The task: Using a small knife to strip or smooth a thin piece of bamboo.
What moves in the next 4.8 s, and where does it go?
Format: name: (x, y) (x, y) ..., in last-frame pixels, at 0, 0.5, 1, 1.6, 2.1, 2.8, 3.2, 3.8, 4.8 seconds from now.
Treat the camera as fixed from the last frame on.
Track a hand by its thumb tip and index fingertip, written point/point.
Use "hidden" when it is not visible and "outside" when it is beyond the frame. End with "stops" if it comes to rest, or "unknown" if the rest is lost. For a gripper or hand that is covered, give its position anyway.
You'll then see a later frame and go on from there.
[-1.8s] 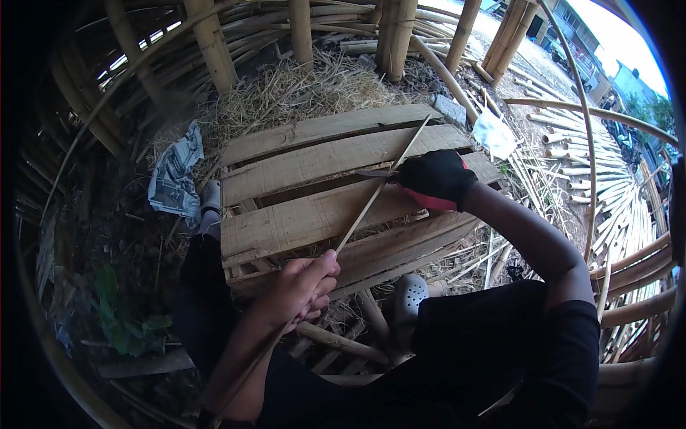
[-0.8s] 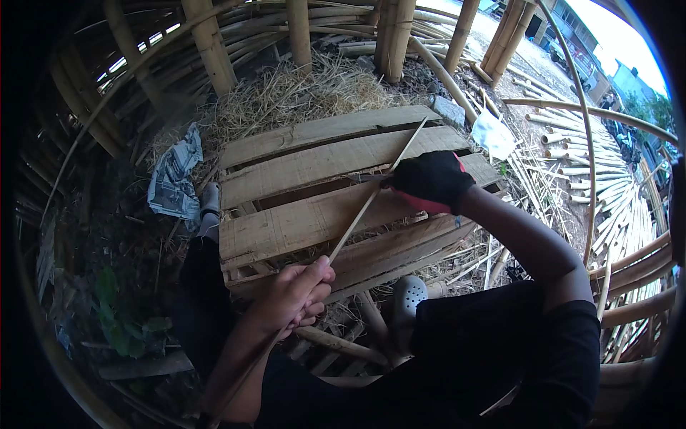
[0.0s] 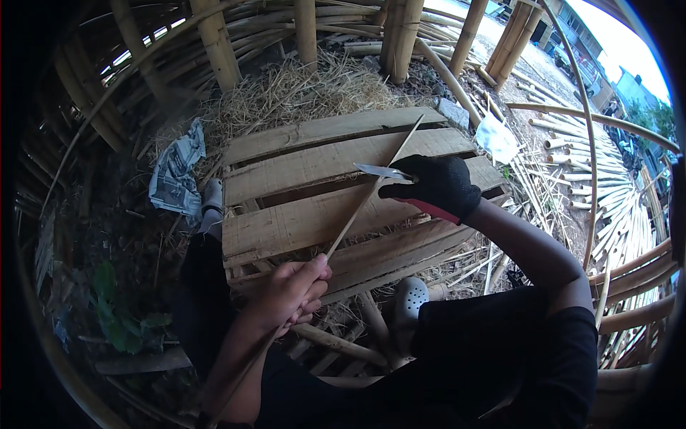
thin bamboo strip: (336, 245) (339, 247) (345, 252) (338, 253) (340, 253) (338, 257) (341, 258) (322, 250) (284, 232)
small knife: (390, 174) (372, 166) (400, 131) (377, 161) (389, 145) (384, 162) (398, 165) (426, 115) (371, 174)
left hand: (324, 253)/(329, 279) (328, 255)/(331, 281) (330, 260)/(333, 285) (326, 260)/(329, 285) (330, 260)/(333, 284) (327, 265)/(329, 288) (329, 266)/(332, 288) (309, 259)/(310, 285) (268, 238)/(278, 262)
right hand: (388, 197)/(399, 174) (384, 177)/(391, 164) (400, 154)/(402, 152) (381, 177)/(384, 169) (389, 161)/(396, 166) (387, 179)/(398, 173) (387, 173)/(395, 173) (421, 128)/(416, 134) (382, 173)/(382, 165)

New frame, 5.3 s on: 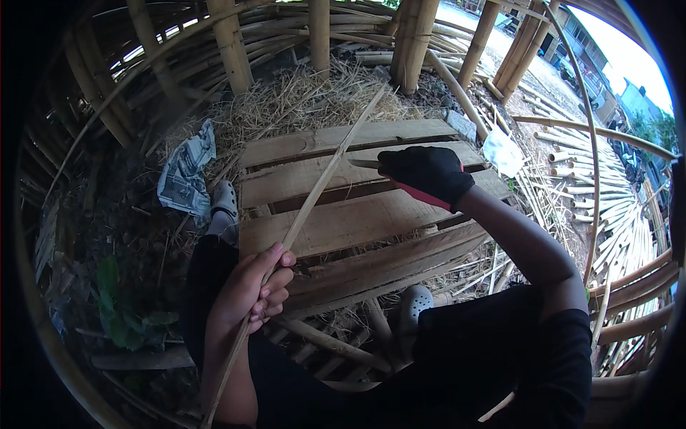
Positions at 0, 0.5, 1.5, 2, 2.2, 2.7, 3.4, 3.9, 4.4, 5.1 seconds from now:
thin bamboo strip: (293, 235) (290, 235) (330, 268) (326, 274) (326, 273) (325, 274) (333, 269) (337, 270) (340, 269) (351, 260)
small knife: (372, 164) (403, 145) (357, 232) (347, 252) (348, 238) (355, 226) (367, 222) (388, 187) stops
left hand: (276, 241)/(285, 264) (275, 241)/(285, 265) (317, 264)/(326, 285) (320, 268)/(326, 285) (321, 270)/(326, 285) (322, 269)/(328, 287) (325, 266)/(328, 286) (327, 269)/(331, 287) (332, 259)/(337, 286) (340, 262)/(341, 289)
right hand: (389, 171)/(385, 162) (416, 150)/(415, 141) (376, 234)/(384, 226) (372, 243)/(376, 235) (375, 238)/(379, 231) (379, 232)/(386, 222) (394, 210)/(398, 202) (404, 197)/(411, 190) (409, 191)/(409, 185) (403, 180)/(415, 198)

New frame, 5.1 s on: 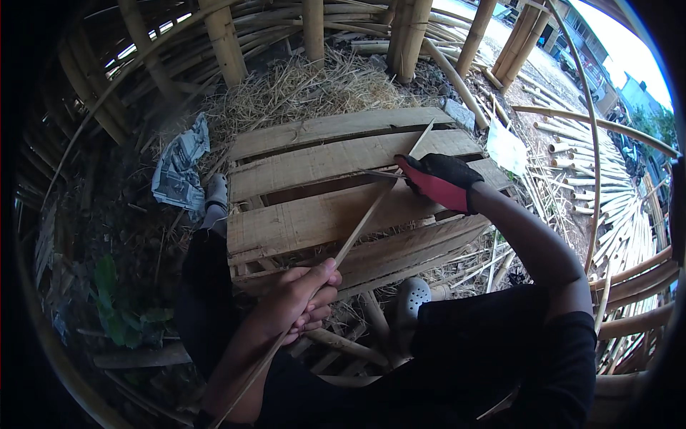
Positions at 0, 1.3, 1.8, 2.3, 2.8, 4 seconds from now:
small knife: (389, 176) (392, 194) (394, 179) (398, 171) (466, 128) (393, 175)
right hand: (399, 169)/(412, 188) (409, 167)/(428, 187) (409, 154)/(430, 176) (417, 146)/(434, 164) (468, 122)/(479, 135) (423, 173)/(417, 166)

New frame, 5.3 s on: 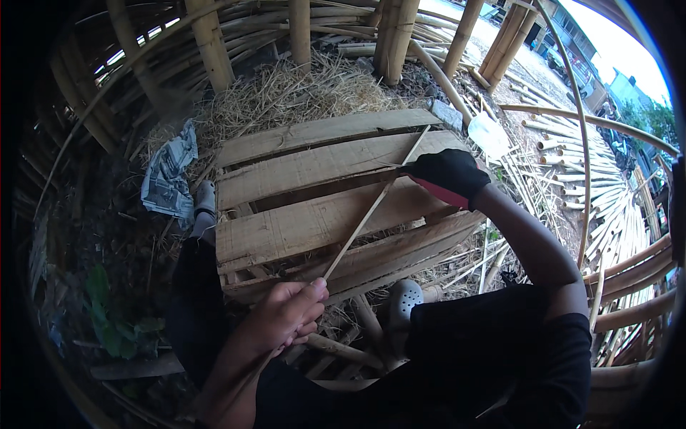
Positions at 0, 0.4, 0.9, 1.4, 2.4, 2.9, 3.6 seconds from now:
small knife: (393, 174) (398, 171) (389, 164) (391, 165) (426, 130) (399, 169) (396, 158)
right hand: (417, 163)/(424, 166) (411, 184)/(403, 178) (406, 173)/(409, 170) (413, 165)/(409, 163) (439, 133)/(454, 137) (410, 173)/(411, 174) (404, 169)/(410, 166)

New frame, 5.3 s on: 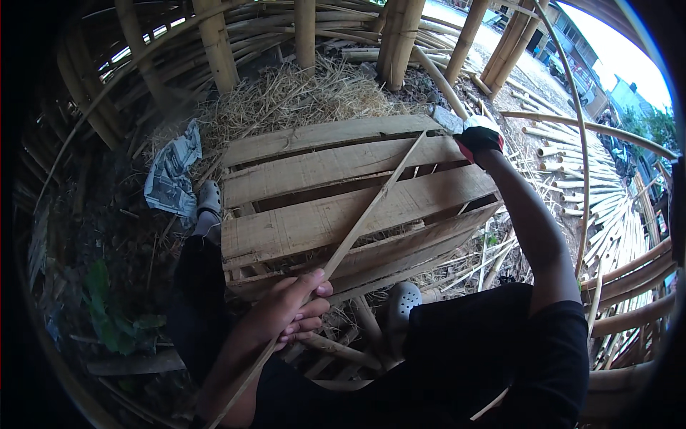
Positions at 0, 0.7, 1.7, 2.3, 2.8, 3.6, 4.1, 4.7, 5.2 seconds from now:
small knife: (448, 134) (387, 175) (381, 180) (399, 155) (407, 145) (392, 172) (408, 148) (417, 139) (441, 134)
right hand: (450, 131)/(464, 142) (399, 182)/(404, 180) (398, 187)/(403, 183) (410, 156)/(417, 167) (414, 149)/(429, 152) (402, 174)/(417, 177) (421, 148)/(419, 157) (424, 144)/(431, 155) (443, 145)/(456, 150)

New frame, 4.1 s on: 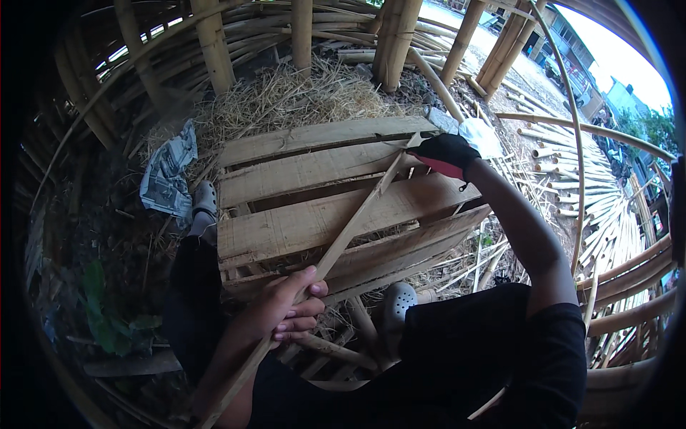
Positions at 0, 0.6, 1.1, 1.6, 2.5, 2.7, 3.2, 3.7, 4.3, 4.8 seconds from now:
thin bamboo strip: (328, 261) (329, 260) (329, 265) (342, 272) (330, 268) (327, 269) (331, 268) stops
small knife: (403, 149) (412, 140) (436, 136) (415, 145) (386, 179) (389, 175) (396, 169) (407, 156) (413, 153) (415, 146)
left hand: (316, 266)/(313, 293) (315, 265)/(312, 293) (314, 270)/(314, 297) (331, 283)/(341, 284) (317, 270)/(319, 297) (315, 272)/(317, 299) (320, 270)/(323, 296) (320, 271)/(323, 298) stops
right hand: (416, 149)/(414, 158) (418, 145)/(426, 156) (438, 146)/(451, 151) (423, 147)/(432, 157) (401, 184)/(412, 182) (401, 186)/(408, 182) (411, 167)/(418, 170) (418, 159)/(430, 166) (425, 152)/(439, 158) (431, 148)/(446, 150)

